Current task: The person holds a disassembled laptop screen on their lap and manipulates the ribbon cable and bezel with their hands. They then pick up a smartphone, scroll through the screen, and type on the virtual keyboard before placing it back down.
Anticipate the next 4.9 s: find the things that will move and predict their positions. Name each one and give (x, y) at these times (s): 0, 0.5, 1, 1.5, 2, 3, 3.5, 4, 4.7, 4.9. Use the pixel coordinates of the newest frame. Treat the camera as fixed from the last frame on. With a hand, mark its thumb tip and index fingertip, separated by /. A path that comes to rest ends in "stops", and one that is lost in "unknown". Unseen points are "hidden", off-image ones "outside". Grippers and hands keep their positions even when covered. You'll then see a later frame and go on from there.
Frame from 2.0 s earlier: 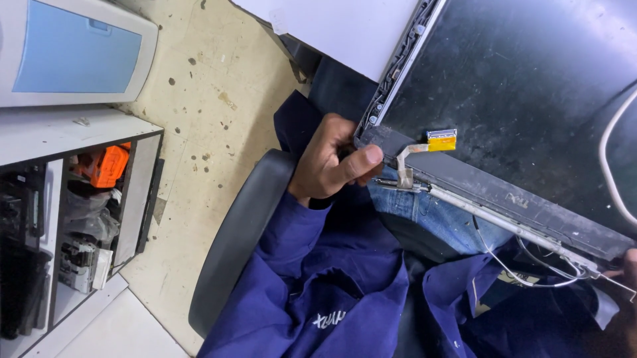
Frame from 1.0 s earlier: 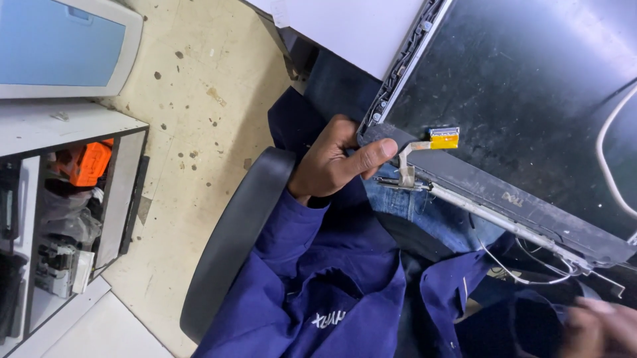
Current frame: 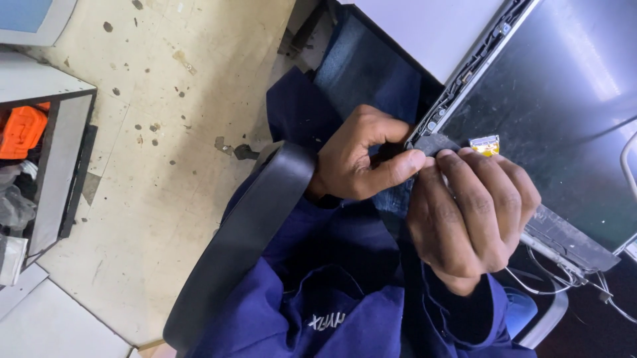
disassembled Dell laptop screen: (567, 114) (580, 98) (605, 93) (606, 94) (619, 92) (605, 102) (603, 102) (587, 112) (595, 117) (592, 109)
left hand: (422, 156)/(381, 164) (418, 147)/(389, 173) (420, 138)/(397, 167) (473, 167)/(476, 156) (472, 170)/(481, 157) (465, 128)/(416, 173) (464, 123)/(412, 170) (434, 150)/(423, 166) (442, 137)/(408, 173) (441, 137)/(405, 174)
right hand: (430, 165)/(425, 166) (428, 195)/(452, 193) (498, 184)/(492, 188) (511, 186)/(497, 183) (500, 178)/(493, 177) (504, 175)/(492, 180) (493, 182)/(491, 179) (492, 191)/(491, 179) (459, 187)/(469, 171) (456, 179)/(439, 156)

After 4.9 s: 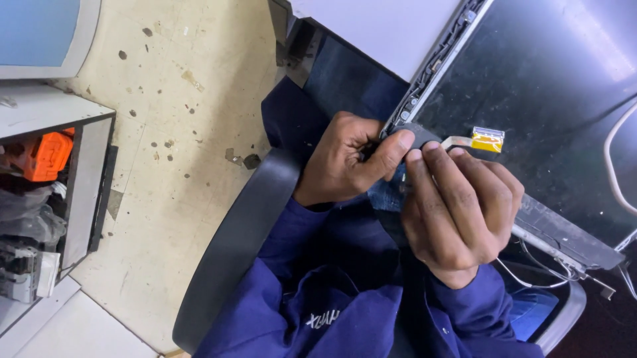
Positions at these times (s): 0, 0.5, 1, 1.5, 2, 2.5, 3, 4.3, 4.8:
disassembled Dell laptop screen: (557, 99) (567, 92) (615, 100) (591, 96) (542, 64) (530, 71) (543, 80) (503, 85) (492, 78)
left hand: (413, 137)/(384, 175) (411, 130)/(385, 174) (387, 152)/(390, 144) (443, 208)/(448, 191) (484, 190)/(460, 221) (482, 205)/(448, 226) (496, 211)/(458, 230) (484, 222)/(486, 209) (535, 246)/(555, 228)
right hand: (429, 177)/(413, 155) (464, 170)/(468, 179) (510, 190)/(496, 186) (548, 230)/(521, 190) outside (572, 243)/(578, 220) (614, 246)/(583, 231) (569, 244)/(539, 241) (501, 244)/(526, 243)

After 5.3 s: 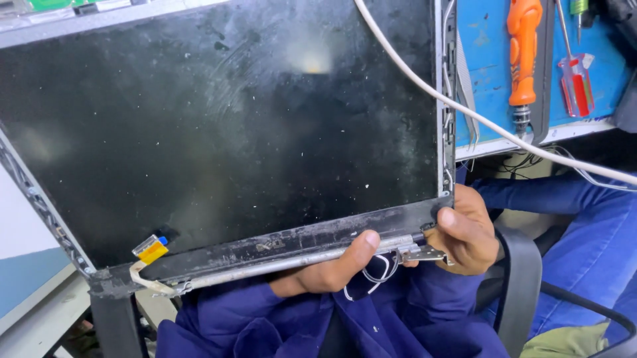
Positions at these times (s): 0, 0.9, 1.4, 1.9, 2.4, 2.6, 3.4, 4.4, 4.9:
disassembled Dell laptop screen: (234, 129) (223, 128) (229, 125) (257, 108) (265, 98) (282, 101) (237, 109) (119, 228) (139, 192)
left hand: (379, 238)/(402, 221) (390, 230)/(406, 232) (392, 229)/(404, 254) (338, 205)/(337, 244) (341, 216)/(349, 189) (319, 217)/(321, 179) (280, 219)/(273, 210) (116, 252)/(161, 246) (173, 246)/(204, 169)
right hand: (438, 209)/(410, 231) (399, 227)/(401, 239) (412, 213)/(405, 230) (403, 208)/(394, 213) (513, 206)/(505, 184) (389, 258)/(417, 250) (274, 229)/(270, 226) (185, 238)/(184, 237) (180, 234)/(181, 237)

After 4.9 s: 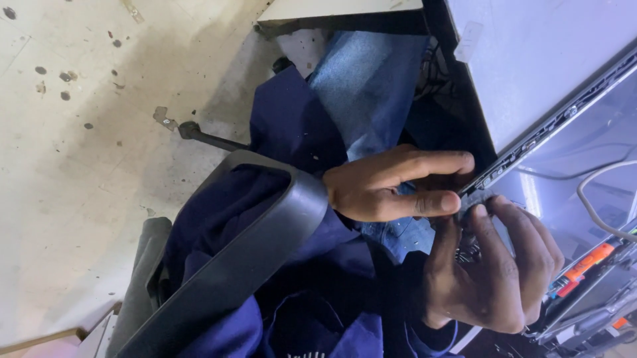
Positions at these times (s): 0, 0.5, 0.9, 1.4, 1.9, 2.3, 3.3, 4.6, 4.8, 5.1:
disassembled Dell laptop screen: (582, 184) (582, 174) (611, 179) outside outside outside outside (631, 173) (616, 169) (613, 169)
left hand: (451, 207)/(477, 159) (456, 199)/(473, 180) (478, 202)/(452, 204) (485, 185)/(451, 199) (475, 177)/(421, 207) (484, 180)/(437, 213) (489, 260)/(481, 221) (497, 279)/(488, 249) (496, 241)/(493, 234) (512, 230)/(474, 246)
right hand: (458, 200)/(477, 212) (460, 208)/(474, 208) (469, 203)/(463, 213) (493, 214)/(499, 211) (534, 279)/(514, 232) (536, 284)/(566, 265) (524, 268)/(528, 262) (541, 271)/(558, 259) (564, 275)/(554, 251) (574, 279)/(553, 247)

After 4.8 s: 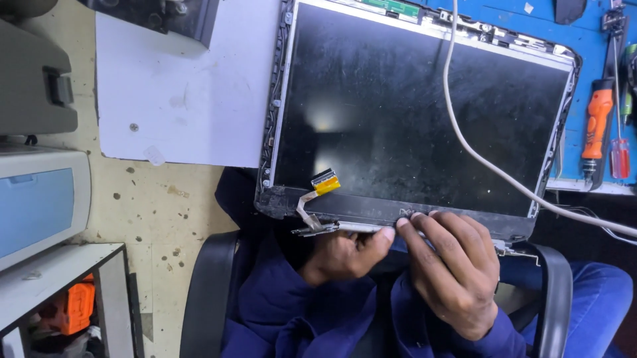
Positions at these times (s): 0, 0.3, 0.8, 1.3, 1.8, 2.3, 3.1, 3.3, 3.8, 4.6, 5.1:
disassembled Dell laptop screen: (418, 114) (415, 117) (415, 118) (421, 141) (419, 138) (421, 142) (432, 155) (427, 153) (427, 156) (434, 147) (433, 155)
left hand: (391, 231)/(393, 224) (391, 216)/(377, 247) (379, 211)/(376, 235) (369, 219)/(350, 207) (366, 229)/(371, 245) (372, 276)/(363, 246) (338, 225)/(353, 218) (337, 220)/(346, 225) (349, 236)/(345, 221) (350, 253)/(338, 221) (303, 249)/(299, 262)
right hand: (415, 242)/(403, 223) (422, 241)/(405, 218) (436, 256)/(412, 222) (418, 256)/(397, 241) (386, 261)/(372, 241) (389, 261)/(371, 243) (359, 274)/(342, 253) (360, 277)/(346, 260) (366, 286)/(348, 265) (361, 269)/(361, 257) (359, 274)/(365, 270)

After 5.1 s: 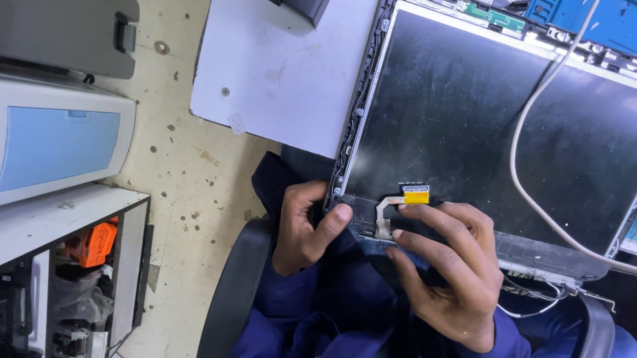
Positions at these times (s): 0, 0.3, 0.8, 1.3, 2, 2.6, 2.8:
disassembled Dell laptop screen: (503, 137) (505, 133) (506, 134) (497, 136) (498, 142) (511, 126) (511, 117)
left hand: (344, 203)/(331, 219) (328, 210)/(333, 191) (332, 208)/(344, 192) (331, 192)/(325, 204) (340, 191)/(318, 218) (347, 181)/(345, 217) (340, 174)/(337, 209)
right hand: (392, 242)/(400, 238) (407, 246)/(413, 243) (406, 236)/(407, 231) (369, 240)/(362, 233) (366, 221)/(356, 217) (389, 238)/(368, 210) (437, 227)/(439, 228)

